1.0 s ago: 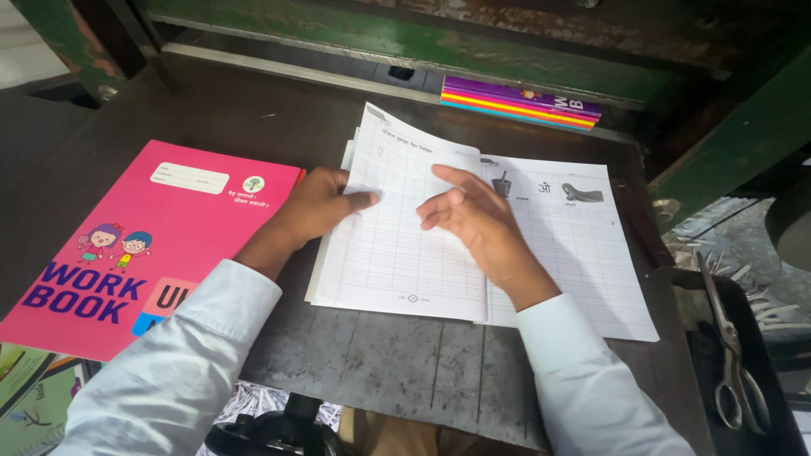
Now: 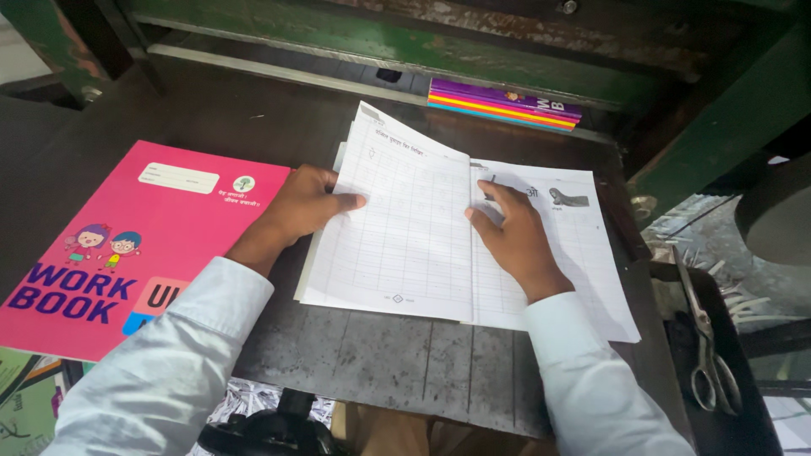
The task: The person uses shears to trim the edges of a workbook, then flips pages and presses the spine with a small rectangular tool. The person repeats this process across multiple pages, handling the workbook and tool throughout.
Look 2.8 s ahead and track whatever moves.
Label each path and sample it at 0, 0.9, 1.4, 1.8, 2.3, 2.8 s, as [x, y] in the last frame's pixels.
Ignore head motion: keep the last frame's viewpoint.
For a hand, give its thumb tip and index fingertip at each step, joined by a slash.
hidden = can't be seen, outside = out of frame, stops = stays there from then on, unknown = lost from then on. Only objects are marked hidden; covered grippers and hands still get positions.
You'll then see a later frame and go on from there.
dark brown rectangular tool: [620, 218] [611, 209] [624, 185] [536, 184] [502, 197] [507, 208]
right hand: [472, 214]/[482, 185] [613, 213]/[616, 188] [632, 204]/[628, 177] [549, 203]/[542, 176] [523, 221]/[516, 193] [530, 231]/[520, 204]

